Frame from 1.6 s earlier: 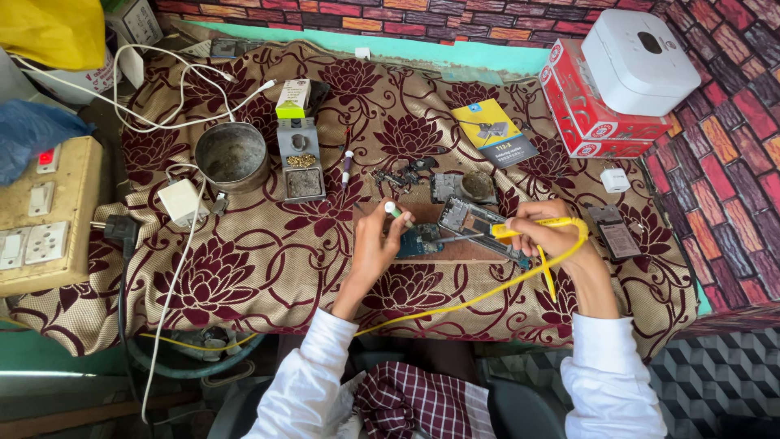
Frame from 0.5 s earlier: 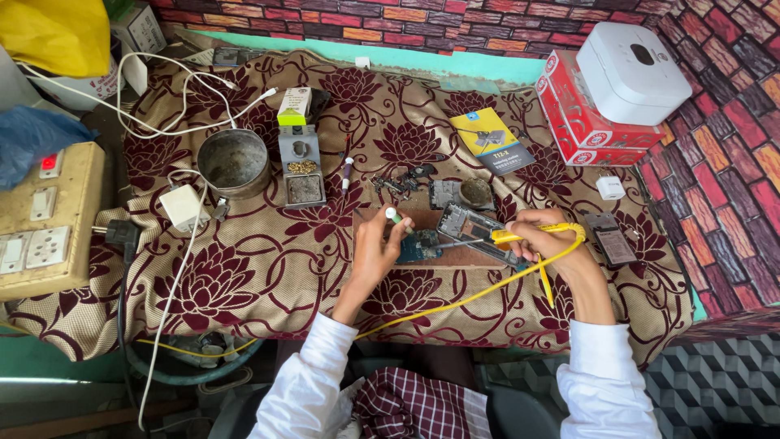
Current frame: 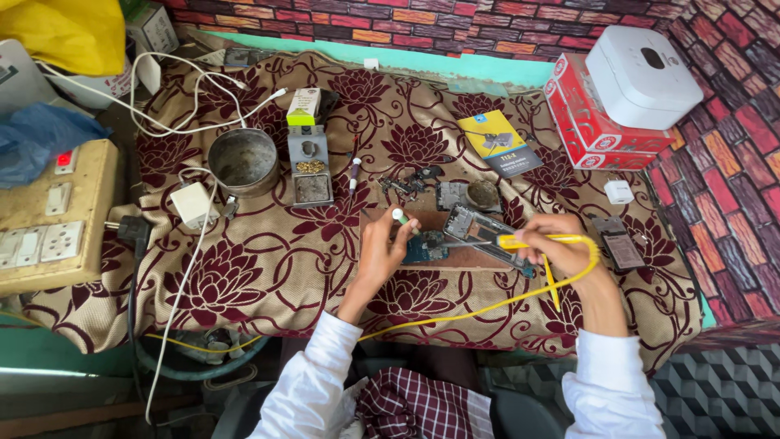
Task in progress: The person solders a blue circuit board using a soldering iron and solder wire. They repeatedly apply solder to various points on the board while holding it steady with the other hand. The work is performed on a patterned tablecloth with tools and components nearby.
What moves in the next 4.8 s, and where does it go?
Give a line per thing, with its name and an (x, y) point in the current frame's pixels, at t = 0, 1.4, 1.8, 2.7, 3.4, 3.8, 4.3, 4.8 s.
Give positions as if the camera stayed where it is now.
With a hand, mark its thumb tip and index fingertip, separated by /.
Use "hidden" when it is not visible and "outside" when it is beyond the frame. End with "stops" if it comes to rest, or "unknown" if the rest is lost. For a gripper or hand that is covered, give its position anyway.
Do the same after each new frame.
yellow soldering iron: (512, 241) (509, 253) (511, 250) (515, 248) (516, 251) (518, 253) (516, 257) (517, 262)
right hand: (520, 237)/(520, 245) (519, 249)/(523, 260) (522, 244)/(518, 254) (523, 242)/(520, 254) (527, 245)/(525, 256) (530, 248)/(529, 256) (528, 258)/(521, 253) (526, 267)/(520, 257)

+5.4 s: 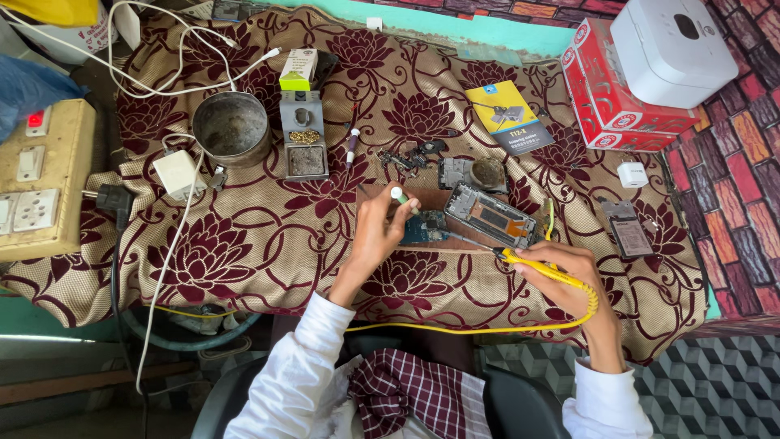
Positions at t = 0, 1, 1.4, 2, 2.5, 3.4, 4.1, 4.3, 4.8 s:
yellow soldering iron: (514, 257) (516, 255) (519, 244) (520, 235) (519, 236) (524, 239) (522, 245) stops
right hand: (520, 268)/(520, 256) (530, 255)/(527, 261) (535, 241)/(532, 254) (534, 230)/(531, 243) (532, 232)/(530, 244) (538, 236)/(533, 241) (534, 243)/(528, 247) stops

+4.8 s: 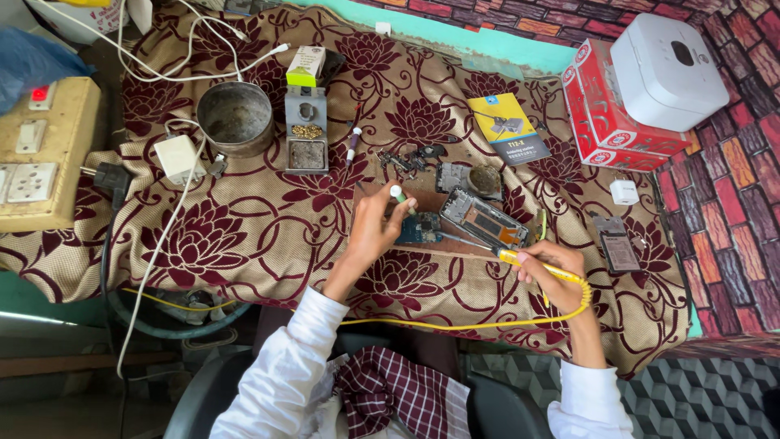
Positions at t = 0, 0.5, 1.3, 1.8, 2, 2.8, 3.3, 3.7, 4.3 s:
yellow soldering iron: (509, 257) (507, 257) (511, 259) (514, 263) (512, 263) (513, 280) (477, 300) (467, 301) (464, 302)
right hand: (522, 257)/(517, 259) (519, 258)/(515, 258) (523, 257)/(516, 260) (527, 261)/(520, 262) (525, 263)/(520, 261) (525, 286)/(522, 276) (481, 311)/(486, 298) (471, 310)/(475, 300) (469, 313)/(473, 301)

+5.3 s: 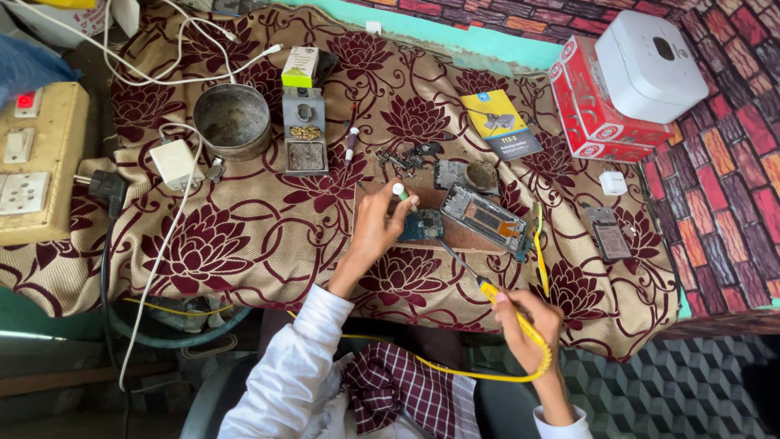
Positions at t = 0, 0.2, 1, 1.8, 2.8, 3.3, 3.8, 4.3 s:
yellow soldering iron: (491, 291) (497, 285) (498, 277) (461, 296) (461, 284) (460, 283) (455, 279) (473, 271)
right hand: (501, 296)/(498, 296) (512, 285)/(505, 296) (512, 277)/(505, 289) (466, 306)/(467, 309) (464, 285)/(475, 300) (463, 283)/(474, 296) (452, 285)/(464, 292) (483, 270)/(485, 282)

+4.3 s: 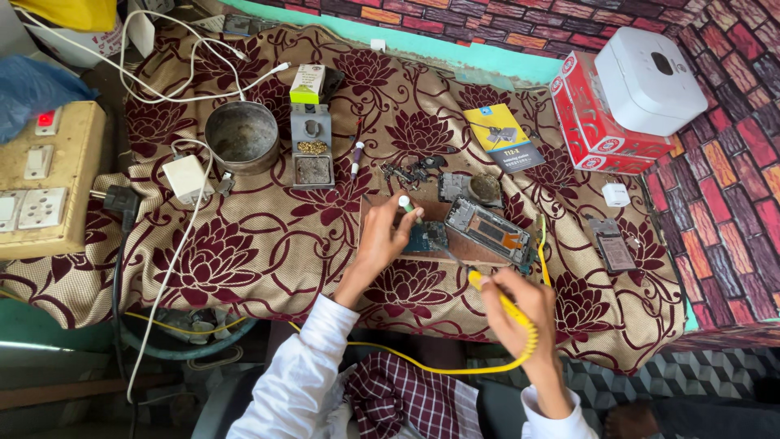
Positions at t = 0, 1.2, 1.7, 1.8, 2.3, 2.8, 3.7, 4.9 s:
yellow soldering iron: (478, 280) (489, 277) (488, 276) (488, 276) (487, 274) (485, 275) (493, 273) (494, 262)
right hand: (488, 279)/(490, 291) (493, 279)/(498, 287) (494, 277)/(499, 288) (495, 277)/(500, 287) (494, 275)/(501, 285) (487, 281)/(495, 285) (496, 279)/(497, 282) (504, 264)/(502, 272)

